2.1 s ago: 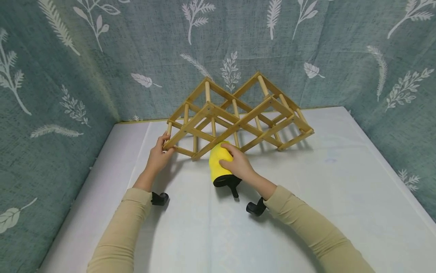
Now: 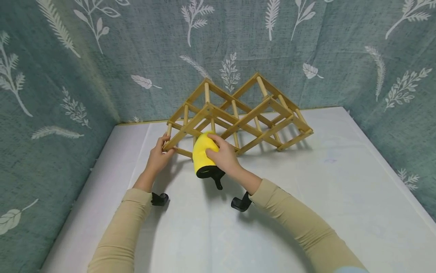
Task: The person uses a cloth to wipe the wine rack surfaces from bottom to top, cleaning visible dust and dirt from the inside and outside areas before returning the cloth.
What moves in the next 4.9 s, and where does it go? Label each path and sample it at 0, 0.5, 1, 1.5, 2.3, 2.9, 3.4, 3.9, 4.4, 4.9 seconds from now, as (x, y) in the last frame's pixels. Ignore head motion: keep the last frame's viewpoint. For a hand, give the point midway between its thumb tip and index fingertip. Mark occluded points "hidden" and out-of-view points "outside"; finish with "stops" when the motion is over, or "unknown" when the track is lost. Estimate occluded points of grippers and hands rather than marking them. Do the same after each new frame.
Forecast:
yellow cloth with black trim: (206, 157) (196, 153) (213, 161) (196, 153) (207, 154) (210, 156) (191, 173) (186, 167) (189, 171) (184, 169)
right hand: (201, 141) (194, 142) (209, 147) (194, 136) (203, 139) (208, 141) (186, 159) (183, 152) (187, 157) (182, 155)

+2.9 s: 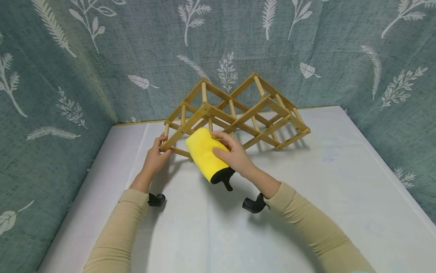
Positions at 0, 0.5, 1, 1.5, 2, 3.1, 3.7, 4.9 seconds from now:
yellow cloth with black trim: (207, 155) (189, 173) (183, 167) (187, 171) (182, 169) (199, 166) (273, 165) (325, 162)
right hand: (205, 141) (184, 159) (181, 152) (185, 157) (179, 155) (197, 155) (272, 154) (323, 155)

